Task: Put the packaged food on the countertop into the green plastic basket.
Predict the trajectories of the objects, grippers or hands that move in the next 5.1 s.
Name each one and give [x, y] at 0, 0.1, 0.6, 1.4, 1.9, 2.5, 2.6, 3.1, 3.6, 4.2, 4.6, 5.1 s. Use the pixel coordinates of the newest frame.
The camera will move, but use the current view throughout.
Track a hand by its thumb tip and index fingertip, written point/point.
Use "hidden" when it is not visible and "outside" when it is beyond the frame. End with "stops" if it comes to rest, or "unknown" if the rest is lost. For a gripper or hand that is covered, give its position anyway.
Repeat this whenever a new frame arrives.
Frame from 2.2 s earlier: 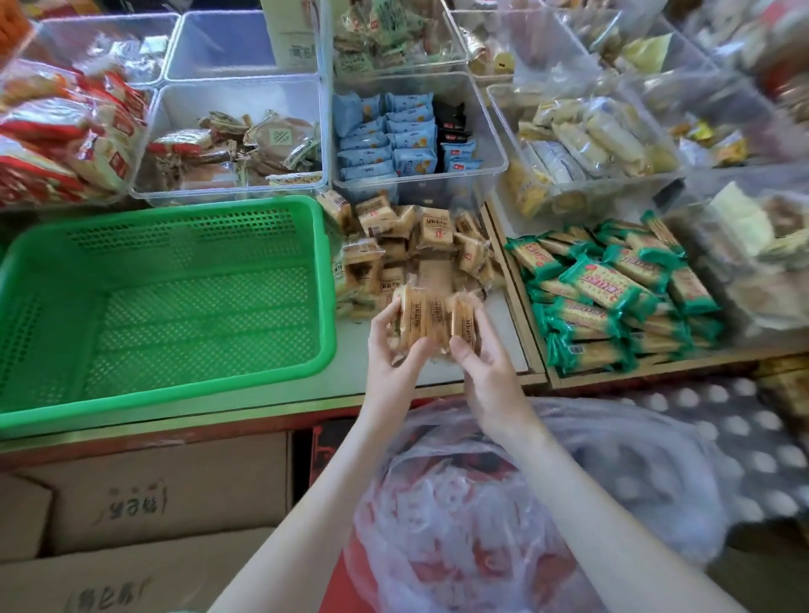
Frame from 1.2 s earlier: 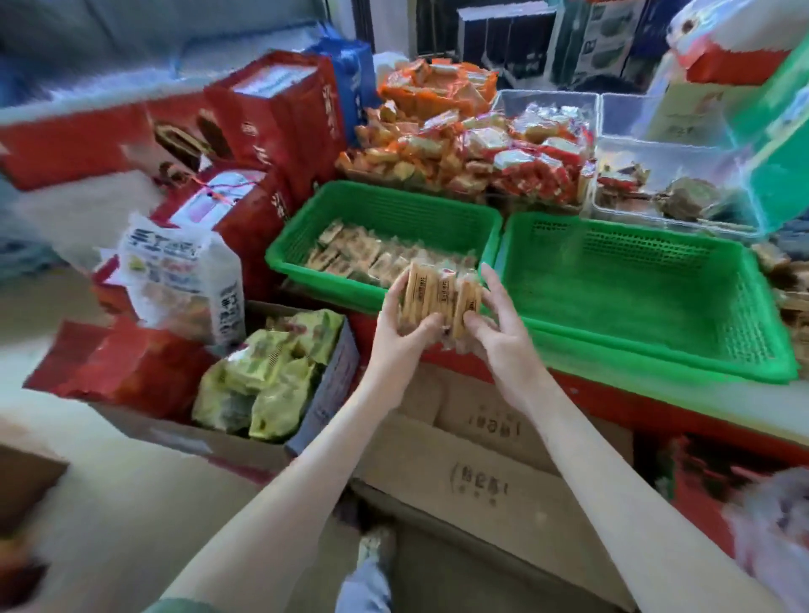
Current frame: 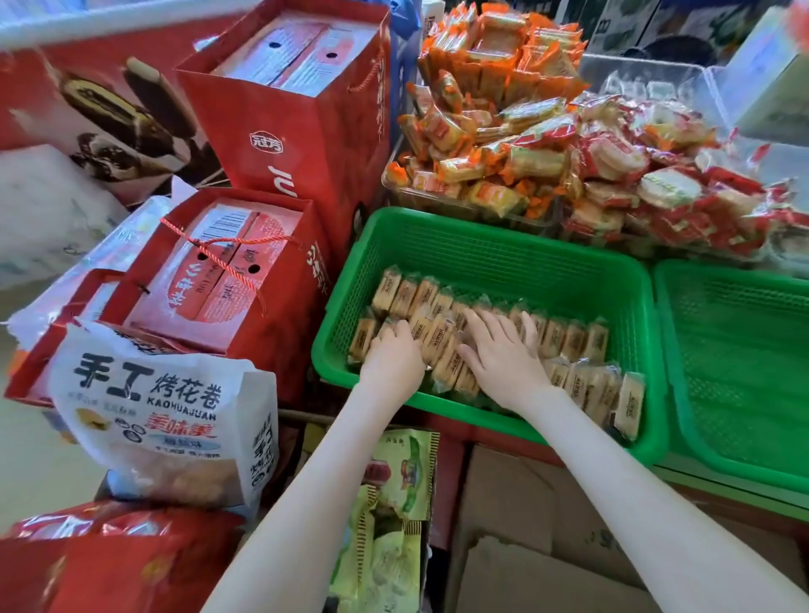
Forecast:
bunch of tan wrapped biscuit packets: [437, 344] [443, 347] [484, 374] hidden hidden hidden hidden hidden hidden hidden hidden hidden
bunch of tan wrapped biscuit packets: hidden hidden hidden outside outside outside outside outside outside outside outside [506, 444]
left hand: [415, 342]/[399, 323] [424, 342]/[397, 315] [703, 468]/[688, 420] outside outside outside outside outside outside outside outside [535, 474]/[488, 413]
right hand: [462, 338]/[467, 305] [466, 343]/[471, 308] [757, 467]/[758, 415] outside outside outside outside outside outside outside outside [625, 528]/[641, 432]

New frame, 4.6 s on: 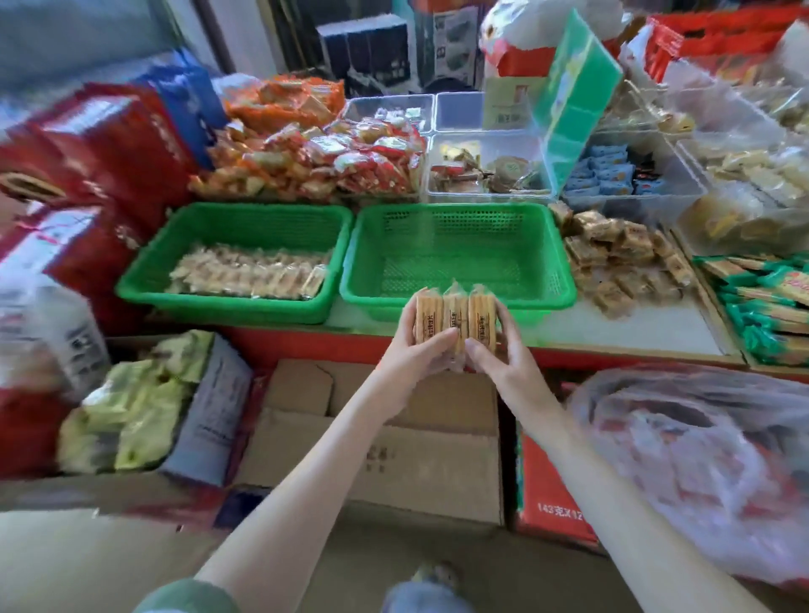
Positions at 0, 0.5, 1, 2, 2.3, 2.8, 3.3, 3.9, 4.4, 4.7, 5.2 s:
bunch of tan wrapped biscuit packets: [454, 321] [172, 279] [100, 246] [109, 260] [115, 259] [163, 261] [163, 280] [172, 276] [172, 276] hidden hidden
left hand: [458, 334]/[436, 297] [182, 288]/[165, 267] [112, 254]/[92, 234] [113, 262]/[99, 249] [121, 263]/[105, 245] [157, 259]/[147, 243] [162, 270]/[154, 254] [186, 286]/[179, 267] [413, 327]/[415, 297] [593, 340]/[593, 307] [634, 309]/[623, 288]
right hand: [464, 341]/[483, 298] [200, 290]/[223, 253] [178, 230]/[211, 228] [152, 256]/[179, 244] [160, 270]/[189, 261] [167, 268]/[173, 238] [172, 268]/[181, 249] [185, 266]/[187, 238] [438, 317]/[442, 295] [650, 344]/[662, 319] [686, 311]/[685, 284]

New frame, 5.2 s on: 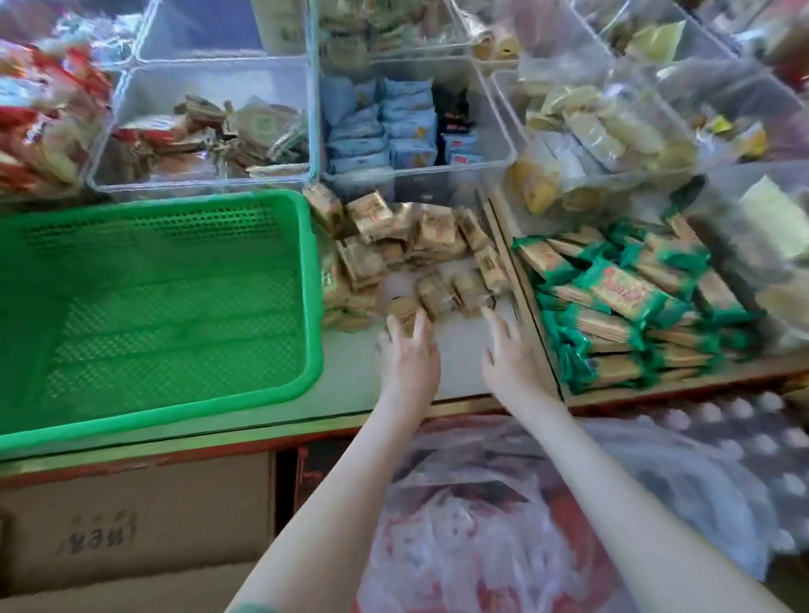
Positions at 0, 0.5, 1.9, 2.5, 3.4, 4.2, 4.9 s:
bunch of tan wrapped biscuit packets: [436, 298] [438, 321] [454, 349] [387, 374] [403, 436] outside outside
left hand: [428, 344]/[416, 311] [427, 356]/[426, 346] [478, 348]/[459, 352] [397, 372]/[365, 367] [393, 475]/[378, 421] outside outside
right hand: [487, 343]/[487, 301] [473, 338]/[476, 295] [485, 356]/[471, 326] [445, 337]/[425, 302] [423, 474]/[434, 406] outside outside

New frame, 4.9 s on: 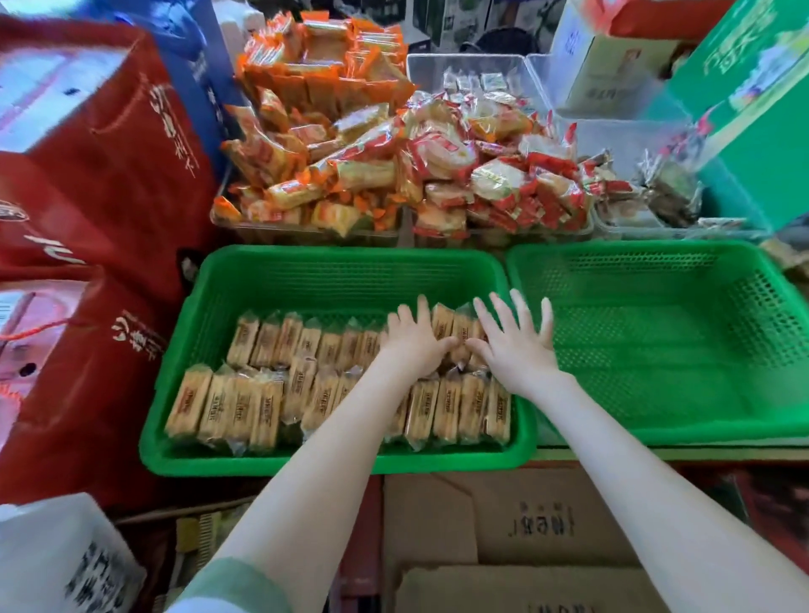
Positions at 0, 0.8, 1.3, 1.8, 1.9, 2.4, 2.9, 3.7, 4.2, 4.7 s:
left hand: [453, 333]/[418, 300] [545, 366]/[541, 321] outside outside outside outside outside outside outside outside
right hand: [470, 333]/[479, 295] [597, 379]/[590, 345] outside outside outside outside outside outside outside outside

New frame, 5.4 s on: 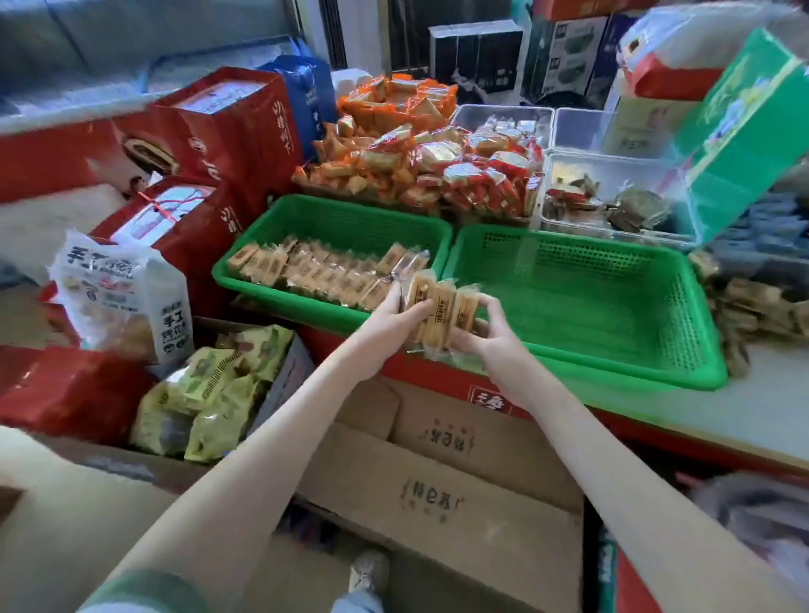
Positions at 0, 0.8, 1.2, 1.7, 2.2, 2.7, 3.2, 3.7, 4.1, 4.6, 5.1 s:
bunch of tan wrapped biscuit packets: [441, 312] [375, 256] [381, 260] [371, 254] stops
bunch of tan wrapped biscuit packets: hidden hidden hidden hidden hidden hidden [788, 333] [777, 333] [773, 339] outside outside
left hand: [439, 299]/[423, 287] [356, 242]/[349, 249] [368, 252]/[359, 230] [563, 299]/[554, 267] outside [745, 385]/[736, 351] outside/[777, 315] outside/[769, 318] outside/[762, 322] outside outside/[789, 394]
right hand: [443, 330]/[455, 295] [373, 250]/[392, 251] [383, 252]/[395, 232] [584, 300]/[604, 266] outside outside outside outside outside outside outside

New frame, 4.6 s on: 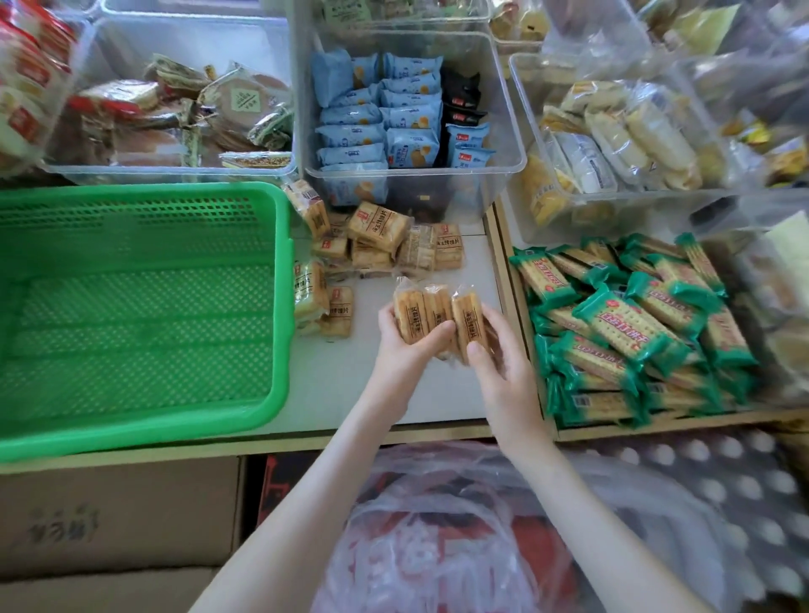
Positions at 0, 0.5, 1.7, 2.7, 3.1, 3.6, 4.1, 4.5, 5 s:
bunch of tan wrapped biscuit packets: [440, 320] [241, 536] outside outside outside outside outside hidden hidden
left hand: [448, 328]/[416, 305] [232, 610]/[204, 513] outside outside outside outside outside outside/[260, 602] [371, 368]/[359, 316]
right hand: [467, 342]/[475, 300] outside/[285, 545] outside outside outside outside outside outside [451, 370]/[468, 318]

